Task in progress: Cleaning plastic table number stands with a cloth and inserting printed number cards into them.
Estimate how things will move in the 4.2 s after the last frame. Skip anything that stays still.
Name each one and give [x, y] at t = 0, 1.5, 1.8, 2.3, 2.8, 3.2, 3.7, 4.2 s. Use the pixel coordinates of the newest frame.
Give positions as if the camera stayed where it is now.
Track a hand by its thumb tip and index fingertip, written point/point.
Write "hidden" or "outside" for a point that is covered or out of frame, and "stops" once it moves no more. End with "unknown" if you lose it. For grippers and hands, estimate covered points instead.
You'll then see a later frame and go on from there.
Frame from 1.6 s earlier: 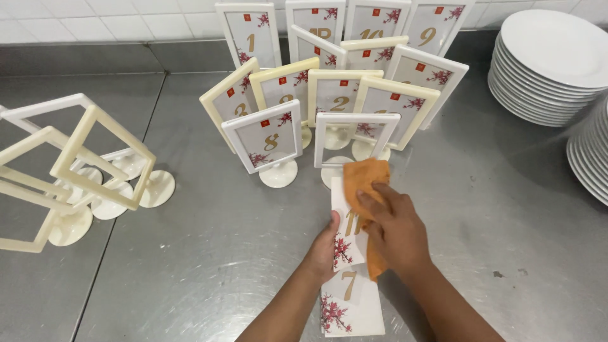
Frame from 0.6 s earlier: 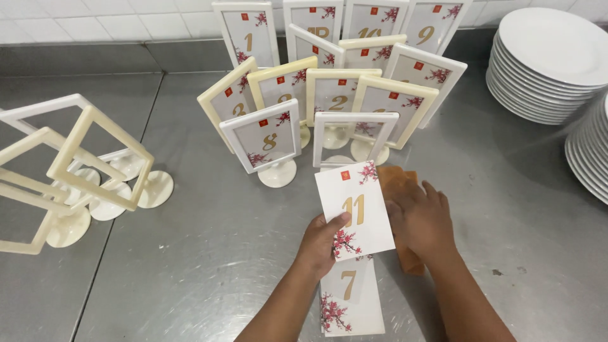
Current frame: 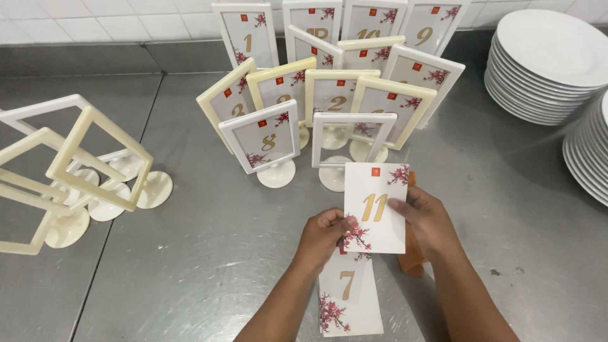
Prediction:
number 11 card: [375, 208] [383, 210] [395, 205] [395, 205] [395, 205] [390, 206] [465, 151] [439, 161]
white plastic frame stand: [348, 142] [347, 140] [339, 154] [348, 197] [350, 197] [323, 179] [325, 190] [339, 205]
left hand: [356, 218]/[355, 222] [327, 177]/[305, 150] [305, 180]/[291, 157] [309, 198]/[308, 192] [309, 203]/[310, 198] [284, 197]/[282, 190] [286, 204]/[287, 198] [303, 213]/[304, 207]
right hand: [386, 202]/[382, 193] [371, 184]/[381, 150] [363, 204]/[374, 162] [360, 208]/[362, 192] [382, 201]/[385, 198] [393, 210]/[412, 179] [468, 173]/[478, 170] [441, 180]/[457, 176]

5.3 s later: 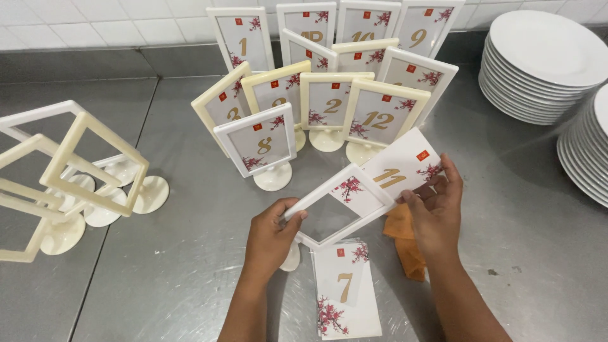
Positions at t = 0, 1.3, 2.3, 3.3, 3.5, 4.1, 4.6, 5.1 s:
orange cloth: [405, 236] [405, 236] [405, 236] [405, 236] [405, 236] [395, 199] [354, 218] [347, 218]
number 11 card: [388, 178] [359, 162] [341, 147] [336, 138] stops
white plastic frame stand: [337, 206] [352, 171] [341, 147] [336, 137] stops
left hand: [303, 217]/[303, 207] [326, 185]/[317, 167] [310, 170]/[306, 160] [331, 217]/[325, 209] [320, 210]/[345, 201] [304, 203]/[336, 203] [316, 217]/[356, 203] [325, 222]/[360, 204]
right hand: [408, 196]/[445, 158] [370, 177]/[380, 151] [365, 164]/[370, 151] [371, 223]/[365, 206] [379, 214]/[378, 195] [391, 222]/[389, 198] [356, 239]/[343, 218] [357, 237]/[338, 222]

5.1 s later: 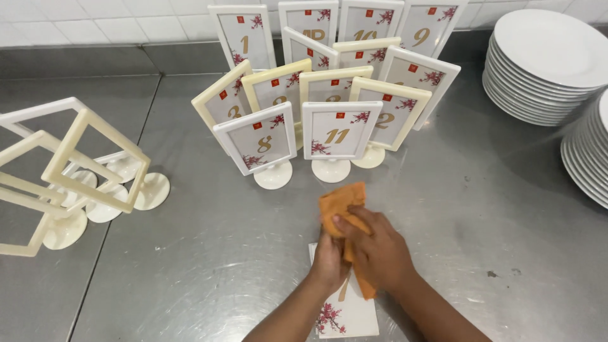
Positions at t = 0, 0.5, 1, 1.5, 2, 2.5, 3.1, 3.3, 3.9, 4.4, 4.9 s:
orange cloth: [342, 214] [333, 217] [326, 227] [320, 232] [323, 232] [324, 234] [343, 213] [368, 203] [373, 203] [364, 203] [355, 209]
clear plastic sheet: [342, 228] [335, 228] [331, 224] [325, 222] [326, 221] [328, 222] [342, 226] [352, 220] [354, 218] [345, 220] [335, 221]
left hand: [325, 219]/[361, 202] [310, 210]/[358, 201] [302, 210]/[339, 193] [295, 207]/[325, 185] [295, 205]/[327, 183] [297, 208]/[330, 186] [309, 211]/[357, 202] [322, 213]/[356, 199] [323, 213]/[356, 203] [319, 208]/[352, 194] [307, 206]/[338, 187]
right hand: [357, 235]/[337, 220] [351, 245]/[332, 229] [345, 254]/[323, 240] [345, 254]/[321, 244] [343, 254]/[321, 245] [333, 260]/[319, 248] [360, 241]/[339, 225] [382, 226]/[365, 204] [386, 220]/[373, 195] [379, 225]/[364, 202] [376, 231]/[356, 209]

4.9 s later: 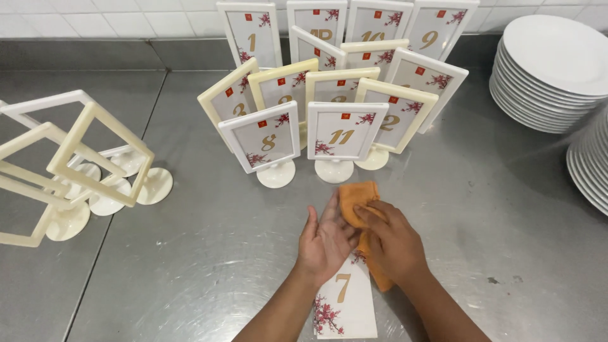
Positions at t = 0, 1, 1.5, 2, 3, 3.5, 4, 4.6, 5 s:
orange cloth: [359, 209] [355, 209] [341, 215] [393, 192] [409, 218] [386, 195] [369, 207] [382, 204] [373, 203]
clear plastic sheet: [337, 220] [336, 218] [320, 207] [341, 221] [333, 224] [332, 222] [350, 223] [358, 220] [359, 222]
left hand: [310, 205]/[342, 187] [310, 206]/[349, 191] [292, 203]/[339, 190] [312, 206]/[331, 187] [292, 208]/[336, 189] [296, 209]/[329, 187] [318, 213]/[358, 198] [327, 215]/[364, 202] [330, 218]/[360, 205]
right hand: [378, 233]/[359, 210] [373, 236]/[355, 214] [365, 243]/[343, 224] [378, 209]/[382, 199] [342, 261]/[334, 229] [393, 213]/[380, 188] [375, 231]/[357, 211] [393, 217]/[377, 195] [390, 227]/[368, 202]

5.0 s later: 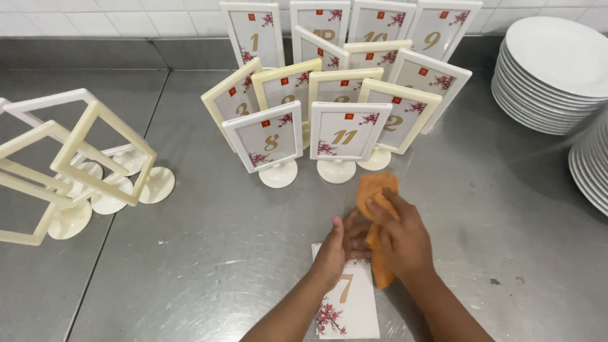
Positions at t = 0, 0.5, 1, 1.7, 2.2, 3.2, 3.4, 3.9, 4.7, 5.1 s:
orange cloth: [376, 204] [373, 205] [363, 209] [349, 221] [344, 225] [357, 216] [359, 215] [355, 215] [375, 204] [354, 211]
clear plastic sheet: [361, 223] [357, 221] [344, 224] [333, 224] [332, 224] [352, 226] [356, 227] [354, 227] [351, 216] [328, 214]
left hand: [332, 219]/[362, 206] [331, 214]/[367, 200] [318, 208]/[357, 198] [303, 205]/[334, 189] [296, 206]/[330, 186] [316, 211]/[366, 206] [317, 214]/[363, 206] [322, 214]/[364, 205] [324, 208]/[349, 192] [301, 198]/[319, 179]
right hand: [392, 228]/[371, 203] [386, 229]/[365, 206] [374, 235]/[357, 213] [371, 243]/[343, 231] [369, 248]/[339, 239] [369, 242]/[347, 230] [372, 241]/[348, 223] [360, 245]/[340, 233] [385, 230]/[365, 207] [365, 240]/[343, 225]

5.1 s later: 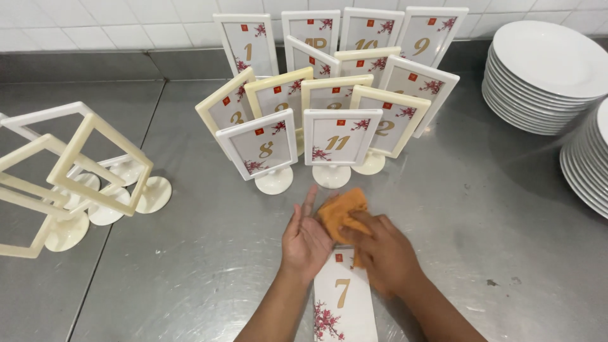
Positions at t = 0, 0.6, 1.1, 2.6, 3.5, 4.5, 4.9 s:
orange cloth: [344, 215] [381, 212] stops
number 11 card: [338, 142] [338, 142] [338, 142] [348, 206] [345, 211] [326, 183] [323, 182]
white plastic frame stand: [338, 141] [338, 141] [338, 141] [343, 206] [345, 210] [317, 194] [313, 193]
clear plastic sheet: [321, 219] [367, 219] [382, 201] [382, 201] [382, 201] [406, 203] [436, 176]
left hand: [297, 204]/[315, 184] [353, 226]/[361, 217] [359, 233]/[351, 208] [296, 206]/[302, 201] [297, 209]/[307, 208] [278, 204]/[283, 199] [275, 204]/[279, 200]
right hand: [363, 244]/[340, 230] [374, 229]/[384, 188] [408, 213]/[407, 188] [354, 211]/[357, 196] [345, 224]/[347, 204] [407, 199]/[419, 172] [456, 179]/[471, 165]

